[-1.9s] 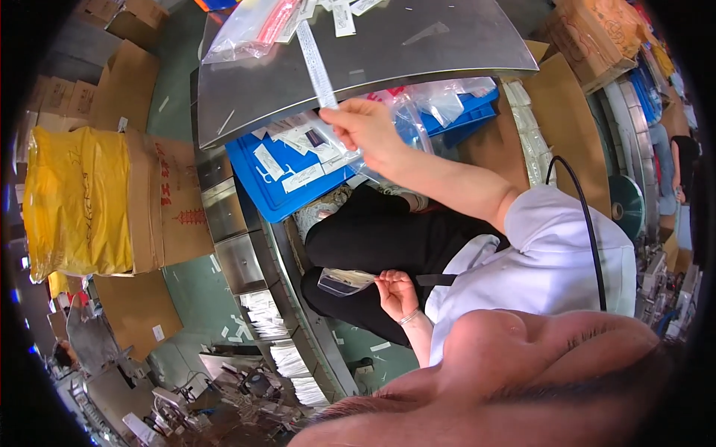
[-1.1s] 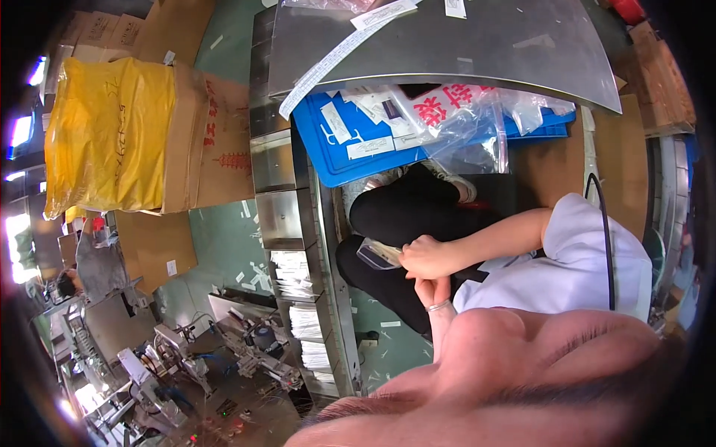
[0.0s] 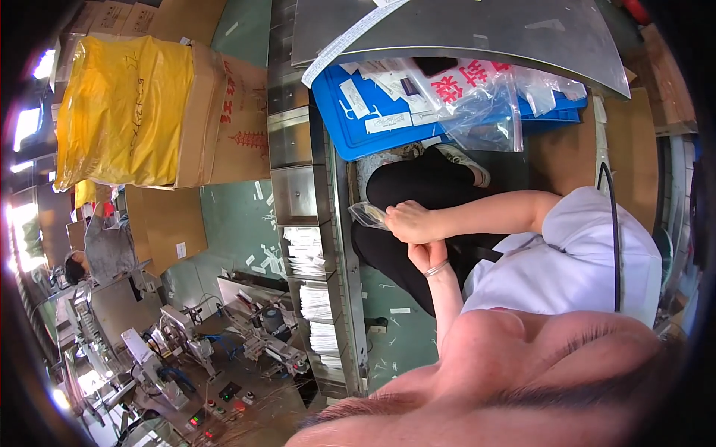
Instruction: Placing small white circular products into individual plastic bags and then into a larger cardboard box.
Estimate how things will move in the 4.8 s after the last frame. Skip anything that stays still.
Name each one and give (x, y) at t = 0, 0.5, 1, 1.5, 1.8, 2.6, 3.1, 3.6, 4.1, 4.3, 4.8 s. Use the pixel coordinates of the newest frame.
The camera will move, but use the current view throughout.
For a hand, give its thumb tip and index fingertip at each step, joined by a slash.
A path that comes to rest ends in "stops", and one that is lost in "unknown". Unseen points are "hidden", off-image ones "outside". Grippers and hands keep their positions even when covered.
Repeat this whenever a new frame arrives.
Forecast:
clear zip bag filled with white packets: (370, 216) (371, 214) (376, 219) (369, 217) (371, 216) (415, 236) (417, 236) (420, 235) (417, 232) (422, 236) (415, 199)
left hand: (408, 230)/(410, 218) (409, 225)/(413, 216) (420, 231)/(422, 222) (416, 232)/(419, 226) (412, 230)/(418, 226) (417, 235)/(421, 233) (425, 239)/(431, 238) (429, 239)/(434, 238) (430, 238)/(439, 240) (430, 235)/(439, 237) (376, 226)/(372, 223)
right hand: (399, 227)/(401, 226) (395, 220)/(395, 220) (402, 229)/(405, 227) (386, 222)/(388, 220) (389, 220)/(391, 218) (373, 221)/(377, 219) (377, 221)/(378, 219) (381, 218)/(381, 217) (383, 213)/(384, 212) (393, 224)/(398, 219) (422, 173)/(420, 170)

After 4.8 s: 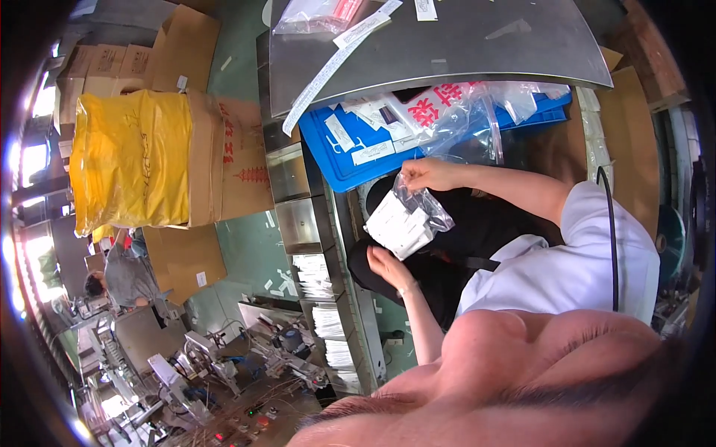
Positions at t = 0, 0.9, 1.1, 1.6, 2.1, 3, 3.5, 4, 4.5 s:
clear zip bag filled with white packets: (407, 220) (408, 228) (435, 211) (590, 176) (600, 233) hidden hidden hidden hidden
left hand: (376, 249)/(373, 245) (391, 226)/(384, 218) (404, 217)/(404, 201) (524, 201)/(516, 184) (517, 220)/(520, 212) (413, 185)/(410, 190) (410, 185)/(409, 191) (395, 195)/(396, 201) (387, 209)/(390, 215)
right hand: (410, 195)/(409, 192) (414, 225)/(396, 201) (462, 215)/(446, 160) (593, 184)/(599, 173) (596, 243)/(609, 233) (506, 115)/(506, 111) (385, 25)/(378, 17) (387, 7)/outside (383, 27)/(378, 18)

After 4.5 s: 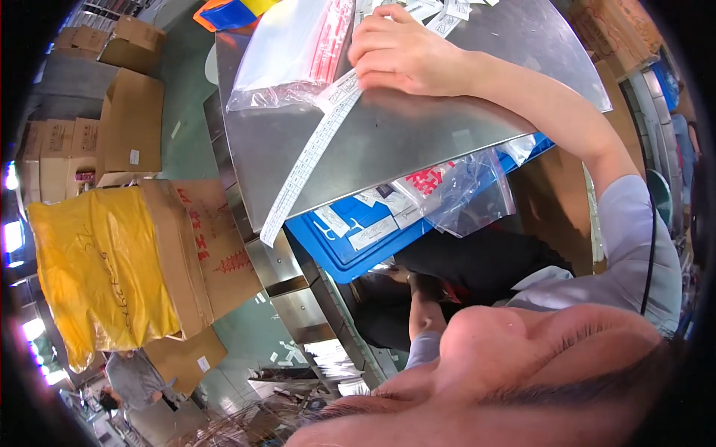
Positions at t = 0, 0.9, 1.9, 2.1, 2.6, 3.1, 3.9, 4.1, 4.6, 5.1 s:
small clear zip bag: hidden (444, 290) (429, 286) (439, 293) (428, 312) (410, 309) (423, 308) (428, 290) (364, 369) (418, 302)
bundle of white paper packets: (332, 360) (332, 360) (332, 360) (332, 360) (332, 360) (332, 360) (332, 360) (329, 358) (339, 336) (334, 342)
left hand: (382, 262)/(385, 266) (414, 300)/(416, 294) (420, 295)/(422, 300) (421, 302)/(422, 308) (416, 305)/(419, 313) (404, 308)/(406, 315) (412, 305)/(419, 310) (418, 299)/(423, 302) (370, 369)/(370, 370) (352, 364)/(351, 364)
right hand: (372, 82)/(365, 71) (442, 303)/(437, 290) (427, 294)/(430, 288) (422, 279)/(427, 275) (426, 302)/(417, 298) (420, 306)/(402, 306) (394, 324)/(379, 315) (343, 357)/(323, 337) (343, 343)/(324, 312) (337, 348)/(326, 331)

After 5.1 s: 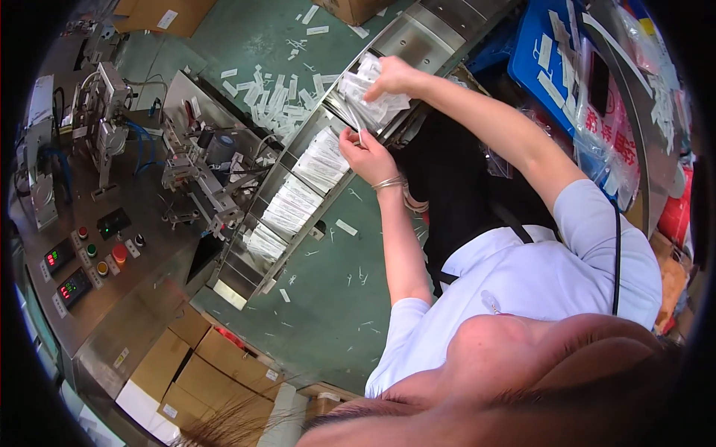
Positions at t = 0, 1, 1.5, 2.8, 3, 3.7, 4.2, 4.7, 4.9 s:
bundle of white paper packets: (370, 95) (650, 108) (672, 135) (668, 130) (674, 139) (668, 148) (664, 135) (648, 159) (558, 147)
left hand: (365, 128)/(354, 129) (637, 87)/(625, 74) (665, 107)/(661, 107) (661, 94)/(655, 91) (654, 123)/(642, 110) (640, 106)/(636, 103) (650, 101)/(647, 97) (605, 100)/(593, 83) (483, 148)/(463, 147)
right hand: (368, 102)/(370, 82) (621, 105)/(638, 89) (655, 138)/(668, 125) (654, 117)/(659, 113) (666, 125)/(669, 119) (666, 139)/(665, 123) (649, 129)/(660, 117) (623, 159)/(640, 136) (547, 168)/(549, 135)

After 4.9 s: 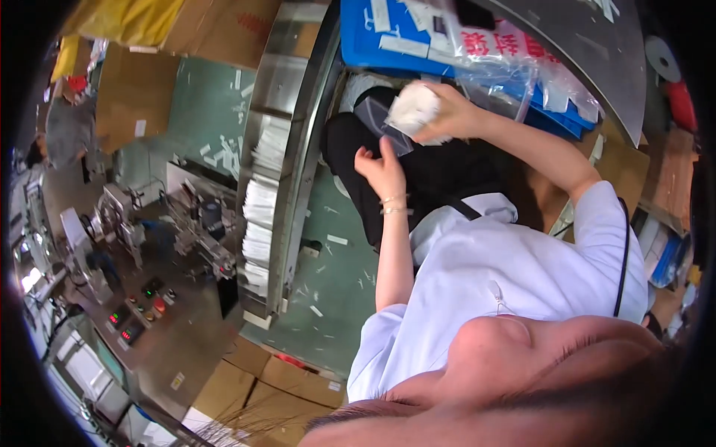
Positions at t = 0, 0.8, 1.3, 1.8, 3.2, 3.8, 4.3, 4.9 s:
small clear zip bag: (380, 123) (379, 120) (369, 126) (380, 123) (388, 145) stops
bundle of white paper packets: (415, 111) (392, 130) (384, 130) (397, 133) (384, 149) stops
bundle of white paper packets: (271, 145) (271, 145) (271, 145) (271, 145) (276, 145) (287, 145) (275, 156) (255, 127)
left hand: (374, 143)/(361, 149) (395, 136)/(398, 135) (377, 140)/(375, 136) (388, 135)/(377, 129) (292, 155)/(284, 154) (281, 168)/(273, 171) (279, 168)/(268, 175) (288, 132)/(260, 137)
right hand: (419, 137)/(404, 102) (403, 136)/(395, 119) (398, 137)/(391, 126) (398, 134)/(395, 122) (270, 154)/(283, 120) (264, 158)/(288, 139) (260, 171)/(278, 158) (260, 138)/(256, 135)

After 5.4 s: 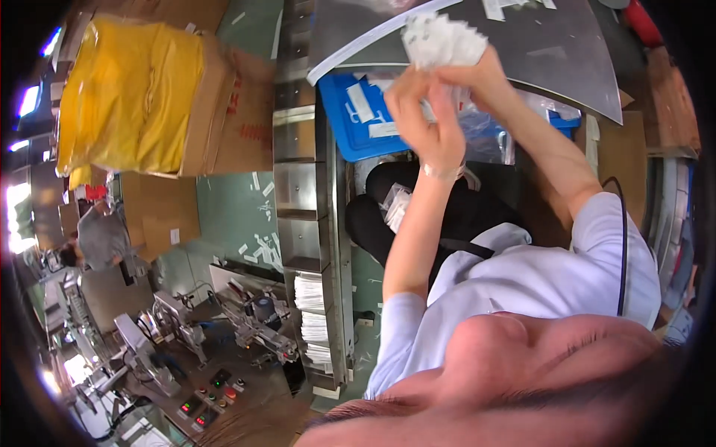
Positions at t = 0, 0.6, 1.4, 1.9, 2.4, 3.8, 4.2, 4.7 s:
bundle of white paper packets: (443, 45) (498, 8) (497, 24) (433, 184) (416, 192) (409, 207) (392, 213) (402, 213)
left hand: (440, 91)/(433, 80) outside (477, 1)/outside (376, 214)/(405, 186) (421, 214)/(409, 213) (402, 222)/(400, 229) (394, 225)/(394, 231) (415, 224)/(399, 225)
right hand: (437, 72)/(430, 40) (486, 45)/outside (477, 51)/(479, 10) (441, 210)/(415, 180) (428, 208)/(411, 186) (426, 222)/(411, 210) (406, 233)/(397, 223) (406, 215)/(404, 213)

